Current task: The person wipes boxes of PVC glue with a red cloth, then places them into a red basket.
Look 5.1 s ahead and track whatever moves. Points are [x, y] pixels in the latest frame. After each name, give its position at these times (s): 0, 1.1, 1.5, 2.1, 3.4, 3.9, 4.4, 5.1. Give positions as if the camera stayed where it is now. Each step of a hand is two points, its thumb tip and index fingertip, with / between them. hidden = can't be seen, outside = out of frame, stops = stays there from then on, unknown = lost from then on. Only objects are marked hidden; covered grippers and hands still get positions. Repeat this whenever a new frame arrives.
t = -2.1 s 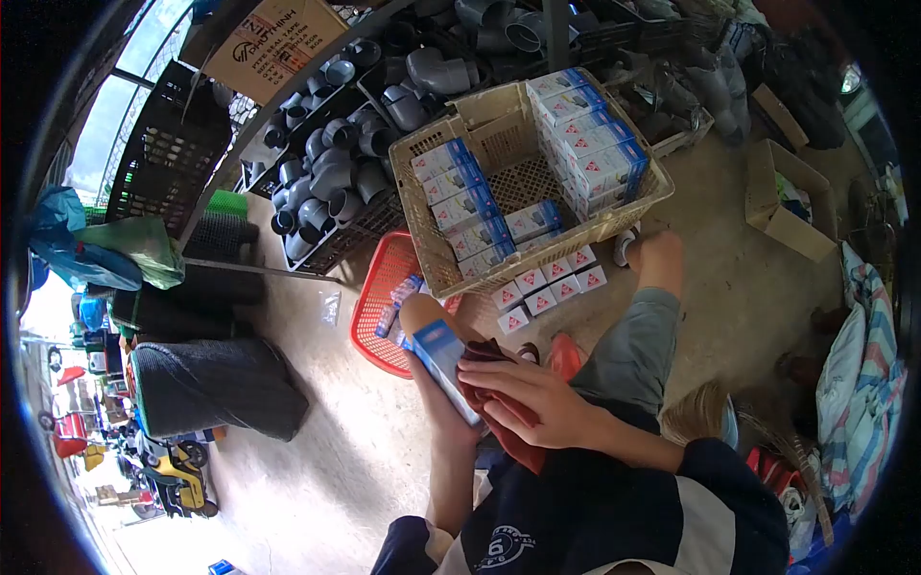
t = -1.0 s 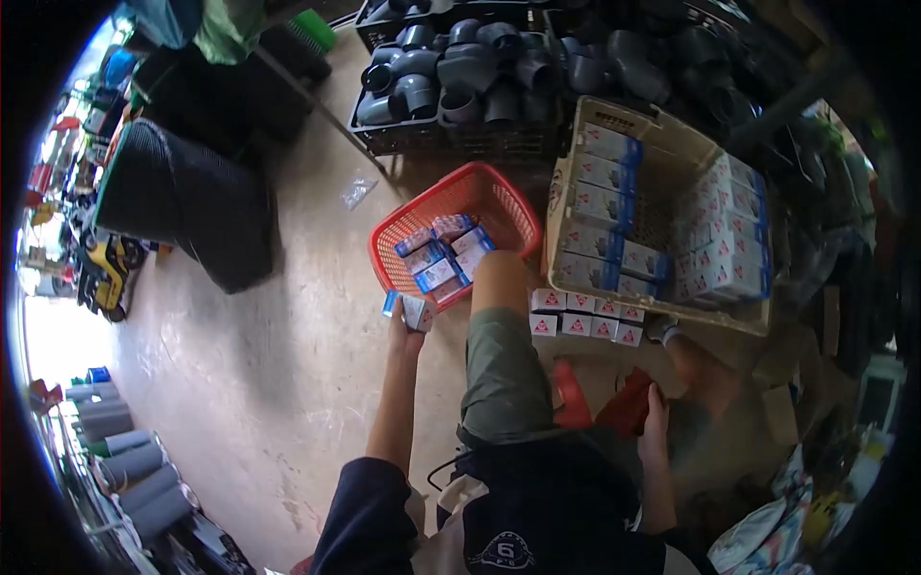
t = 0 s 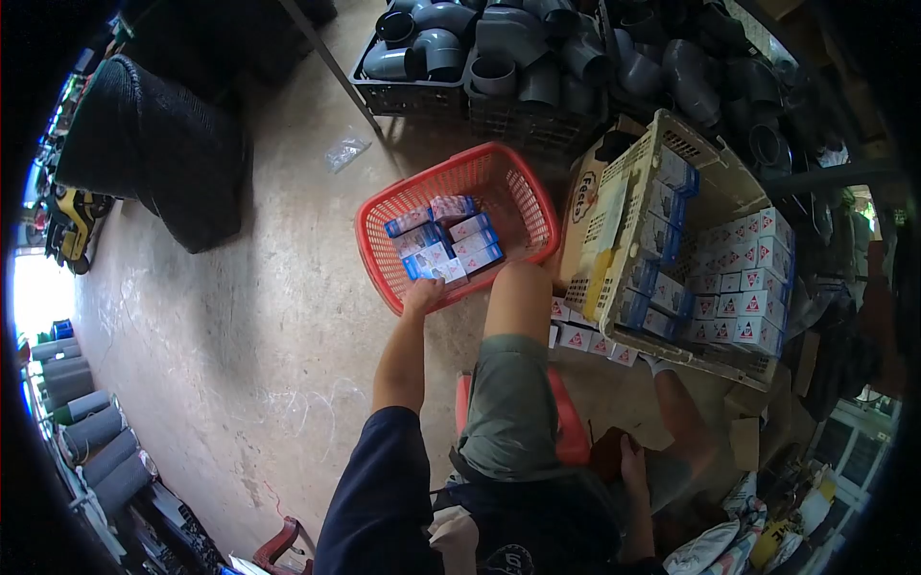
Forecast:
red cloth: [607, 454] [611, 413] [604, 402] [614, 400] [724, 506] [675, 538] [671, 530] [671, 528]
blue and white glue box: [672, 296] [672, 296] [672, 296] [695, 311] [670, 509] [677, 475] [638, 461] [642, 480]
left hand: [442, 277]/[431, 280] [466, 380]/[472, 370] [691, 396]/[683, 376] [683, 323]/[708, 288] [683, 514]/[672, 458] [677, 500]/[676, 442] [623, 481]/[640, 442] [625, 469]/[664, 455]
right hand: [626, 434]/[625, 433] [609, 394]/[610, 395] [608, 391]/[606, 384] [619, 391]/[617, 381] [690, 546]/[722, 495] outside/[668, 556] [636, 564]/[658, 548] [660, 566]/[656, 545]

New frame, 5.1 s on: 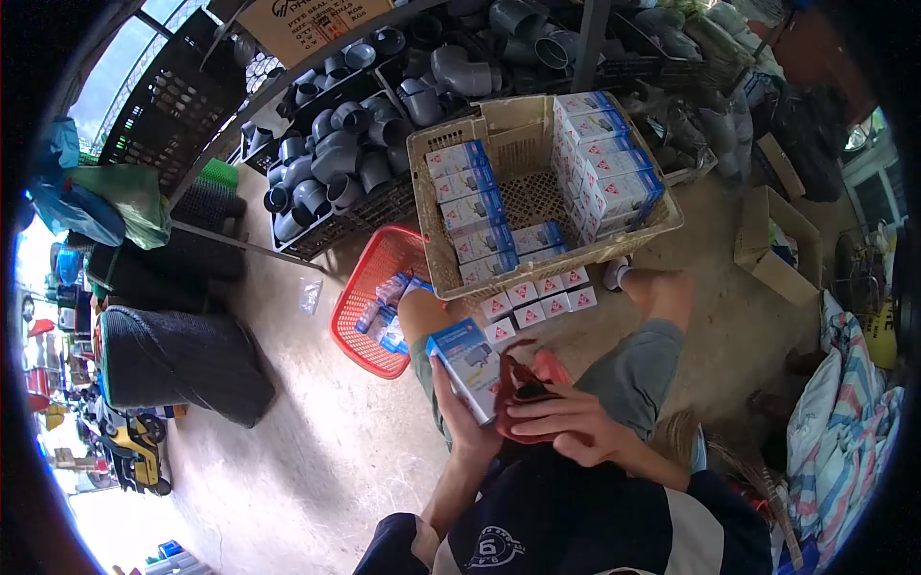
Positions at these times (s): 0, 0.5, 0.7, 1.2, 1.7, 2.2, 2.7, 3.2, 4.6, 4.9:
red cloth: [524, 395] [526, 348] [526, 370] [563, 405] [510, 397] [522, 360] [511, 395] [508, 342] [533, 352] [509, 369]
blue and white glue box: [469, 368] [489, 390] [491, 380] [485, 371] [489, 357] [488, 377] [450, 373] [479, 394] [517, 409] [475, 382]
left hand: [433, 363]/[488, 343] [467, 363]/[497, 348] [467, 356]/[475, 330] [443, 352]/[484, 330] [454, 353]/[473, 319] [454, 374]/[464, 337] [405, 359]/[439, 330] [467, 365]/[470, 335] [496, 382]/[510, 367] [481, 391]/[456, 354]
right hand: [557, 439]/[521, 417] [518, 421]/[509, 355] [524, 428]/[507, 366] [594, 381]/[549, 368] [499, 441]/[477, 408] [505, 376]/[509, 325] [520, 406]/[507, 374] [493, 395]/[486, 340] [526, 390]/[515, 342] [502, 385]/[499, 343]

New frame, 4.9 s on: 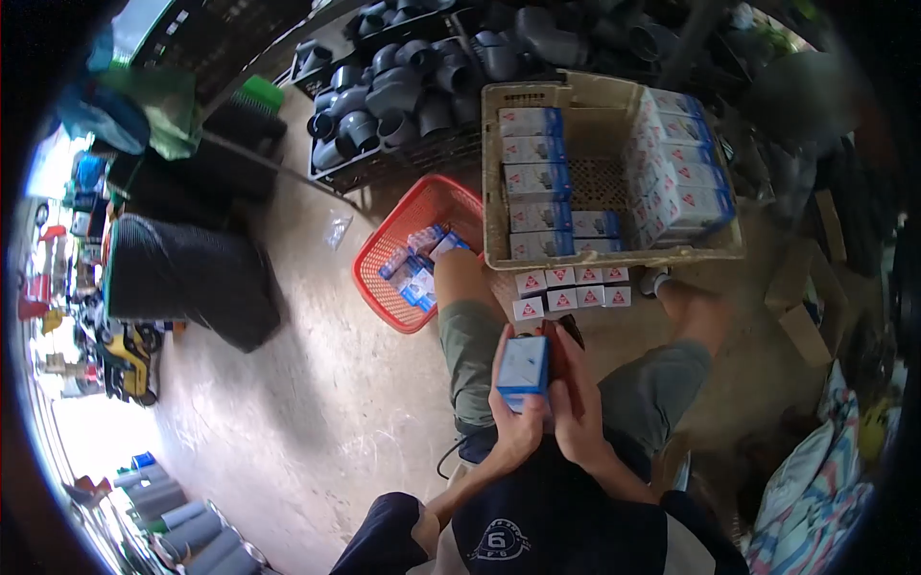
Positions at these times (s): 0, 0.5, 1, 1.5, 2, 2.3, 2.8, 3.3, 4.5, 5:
red cloth: [561, 367] [568, 358] [601, 371] [599, 371] [592, 366] [595, 369] [587, 364] [589, 366] [593, 328] [575, 329]
blue and white glue box: [524, 374] [377, 311] [439, 243] [441, 245] [440, 244] [440, 244] [440, 244] [440, 244] hidden hidden
left hand: [529, 386]/[502, 335] [354, 304]/[374, 293] [448, 257]/[428, 246] [471, 263]/[454, 245] [474, 266]/[454, 252] [467, 275]/[454, 249] [434, 308]/[430, 281] [430, 309]/[426, 278] [416, 250]/[413, 238] [551, 205]/[560, 161]
right hand: [551, 383]/[556, 335] [594, 333]/[589, 332] [618, 349]/[619, 354] [610, 352]/[606, 354] [599, 348]/[597, 349] [599, 351]/[598, 352] [592, 346]/[589, 349] [592, 348]/[592, 349] [582, 314]/[586, 317] [567, 322]/[574, 327]

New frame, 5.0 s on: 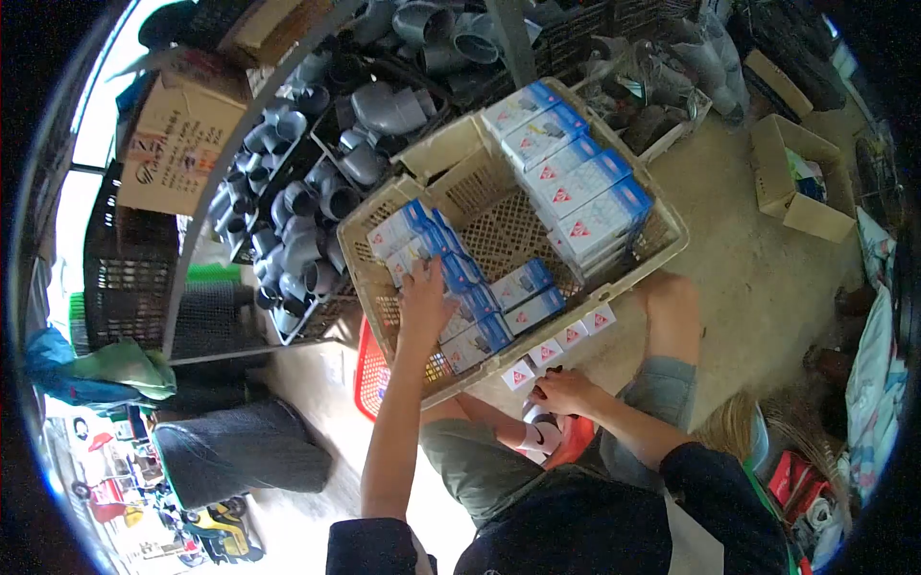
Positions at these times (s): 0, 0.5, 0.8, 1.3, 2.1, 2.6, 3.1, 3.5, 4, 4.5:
red cloth: [547, 398] [558, 385] [547, 406] [423, 550] [434, 546] [445, 566] [449, 566] [502, 475] [436, 553] [443, 518]
blue and white glue box: [445, 276] [451, 288] [421, 487] [397, 488] [400, 518] [421, 494] [408, 511] [454, 535] [424, 486] [458, 509]
left hand: [454, 306]/[437, 260] [462, 317]/[423, 279] [377, 497]/[418, 454] [381, 507]/[393, 470] [372, 533]/[365, 488] [399, 518]/[427, 483] [381, 544]/[410, 491] [392, 527]/[435, 494] [374, 494]/[415, 455] [406, 483]/[433, 450]
right hand: [533, 399]/[547, 393] [542, 385]/[551, 381] [545, 384]/[535, 382] outside/[411, 543] [446, 568]/[425, 518] outside outside [523, 466]/[478, 437] outside/[418, 569] [469, 533]/[430, 512]

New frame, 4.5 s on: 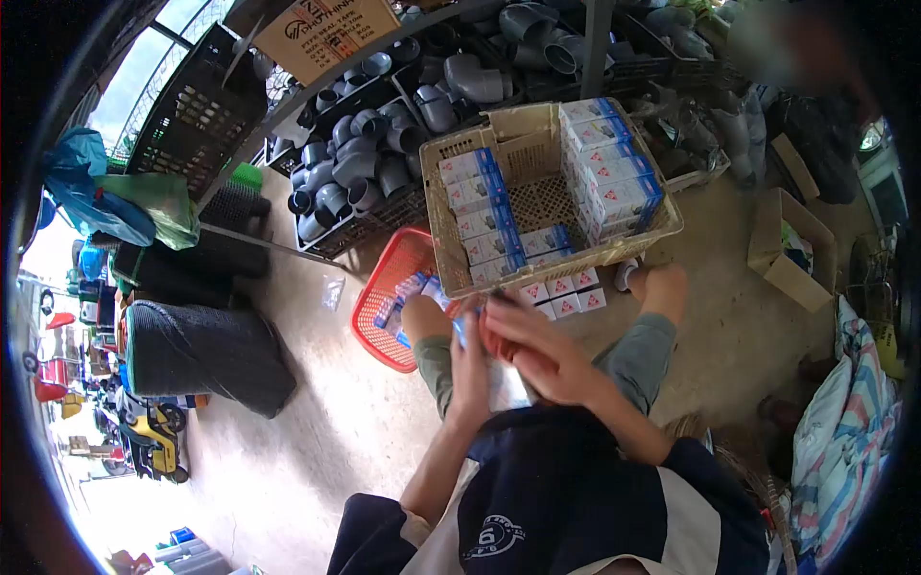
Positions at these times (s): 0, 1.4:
left hand: [464, 315]/[485, 302] [439, 335]/[458, 304]
right hand: [516, 358]/[497, 321] [496, 351]/[497, 307]

